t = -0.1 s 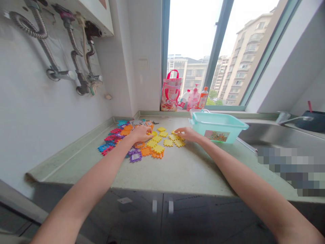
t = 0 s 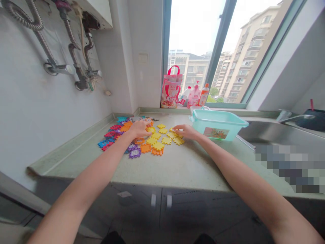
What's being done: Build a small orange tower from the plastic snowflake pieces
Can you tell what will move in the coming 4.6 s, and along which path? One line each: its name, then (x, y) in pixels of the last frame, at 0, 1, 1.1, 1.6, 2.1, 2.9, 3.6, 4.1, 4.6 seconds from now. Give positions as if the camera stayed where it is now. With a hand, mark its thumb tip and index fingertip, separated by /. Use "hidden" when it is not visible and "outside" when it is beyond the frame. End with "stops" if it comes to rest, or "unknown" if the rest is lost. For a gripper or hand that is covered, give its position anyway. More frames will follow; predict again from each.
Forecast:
bunch of yellow snowflake pieces: (176, 138) (162, 142) (163, 143) (162, 142) (174, 136) (172, 139) (175, 129) (174, 131) (179, 126)
bunch of yellow snowflake pieces: (154, 139) (154, 137) (155, 137) (155, 135) (162, 134) (161, 144) (164, 129) stops
left hand: (151, 133)/(151, 128) (153, 135)/(154, 133) (154, 135)/(155, 133) (155, 136)/(157, 133) (161, 135)/(161, 132) (164, 151)/(162, 144) (166, 132)/(165, 128) stops
right hand: (176, 132)/(172, 131) (158, 138)/(160, 143) (160, 138)/(162, 142) (160, 142)/(158, 140) (173, 131)/(170, 129) (171, 144)/(168, 141) (175, 129)/(175, 126) (174, 132)/(175, 128) (179, 130)/(178, 126)

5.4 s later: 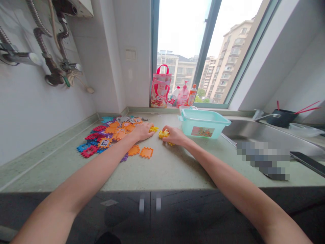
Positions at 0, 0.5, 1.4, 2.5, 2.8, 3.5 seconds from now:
bunch of yellow snowflake pieces: (153, 129) (152, 136) stops
left hand: (154, 132)/(153, 128) (151, 140)/(154, 136) (156, 140)/(157, 134) (156, 140)/(154, 134) stops
right hand: (163, 139)/(163, 132) (169, 137)/(164, 131) (168, 144)/(164, 136) unknown

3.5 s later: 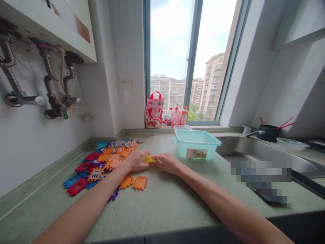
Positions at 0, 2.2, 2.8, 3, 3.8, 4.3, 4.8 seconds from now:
orange open-frame snowflake piece: (140, 183) (140, 183) (140, 183) (140, 186) (148, 179) (148, 175) (149, 175)
left hand: (150, 164)/(149, 158) (212, 133)/(204, 131) (101, 162)/(102, 157) (86, 170)/(87, 170) (114, 170)/(124, 163) (115, 164)/(119, 156) (119, 156)/(124, 152)

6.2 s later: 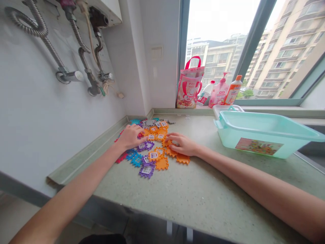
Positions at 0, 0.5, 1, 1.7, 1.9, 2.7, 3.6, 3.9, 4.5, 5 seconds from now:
orange snowflake piece with white window: (154, 155) (154, 155) (154, 155) (154, 155) (154, 155) (154, 155) (160, 154) (163, 150) (174, 142) (174, 142)
left hand: (148, 138)/(144, 137) (154, 139)/(157, 136) (160, 137)/(165, 134) (152, 138)/(162, 132) (154, 133)/(160, 130) (167, 133)/(166, 128) (161, 157)/(158, 149) (149, 159)/(149, 148) (165, 143)/(164, 142) (160, 164)/(159, 157)
right hand: (170, 146)/(165, 143) (169, 138)/(166, 132) (170, 135)/(166, 130) (168, 144)/(164, 141) (169, 139)/(167, 138) (173, 133)/(170, 128) (163, 147)/(164, 146) (161, 155)/(156, 151) (176, 134)/(173, 132) (178, 137)/(174, 135)

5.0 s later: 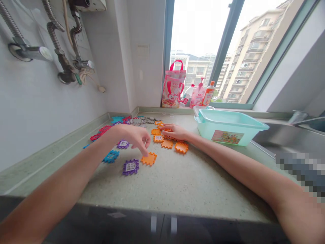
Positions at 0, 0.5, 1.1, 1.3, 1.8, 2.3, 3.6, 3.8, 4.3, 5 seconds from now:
solid orange snowflake piece: (149, 159) (149, 159) (149, 159) (149, 159) (149, 159) (149, 159) (165, 149) (171, 150) (171, 159) (171, 158)
solid orange snowflake piece: (181, 146) (181, 146) (181, 146) (181, 146) (181, 146) (196, 161) (190, 152) (188, 154) (188, 157) (175, 155)
orange snowflake piece with white window: (158, 138) (158, 138) (158, 140) (158, 140) (158, 141) (156, 140) (163, 144) (168, 145) (169, 153) (169, 153)
left hand: (145, 157)/(143, 151) (137, 157)/(140, 147) (158, 143)/(162, 140) (157, 145)/(161, 139) (157, 144)/(160, 135) (156, 146)/(157, 139) (163, 154)/(165, 144) (168, 155)/(170, 144) (170, 164)/(171, 156) (168, 167)/(171, 156)
right hand: (162, 133)/(159, 131) (162, 132)/(159, 132) (162, 138)/(158, 133) (171, 136)/(165, 131) (192, 146)/(193, 148) (194, 167)/(201, 159) (190, 156)/(187, 149) (189, 159)/(184, 153) (191, 161)/(183, 156) (175, 162)/(171, 154)

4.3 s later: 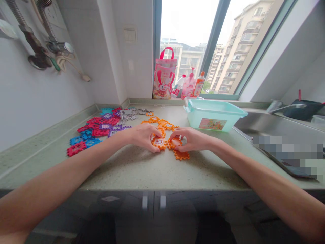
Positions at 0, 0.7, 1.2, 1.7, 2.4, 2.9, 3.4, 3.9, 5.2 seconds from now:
orange open-frame snowflake piece: (182, 155) (182, 155) (180, 153) (166, 135) (162, 142) stops
solid orange snowflake piece: (175, 143) (163, 141) (161, 144) stops
left hand: (158, 150)/(160, 143) (157, 153)/(160, 144) (148, 129)/(150, 123) (143, 129)/(143, 126) (165, 142)/(167, 137) (154, 135)/(155, 132) (158, 128)/(159, 118) (156, 126)/(160, 123) (161, 134)/(162, 122)
right hand: (178, 147)/(171, 143) (163, 148)/(160, 141) (183, 160)/(180, 148) (167, 140)/(165, 134) (176, 134)/(173, 130) (164, 138)/(164, 129) (171, 130)/(168, 124) (172, 131)/(172, 127) (172, 134)/(170, 133)

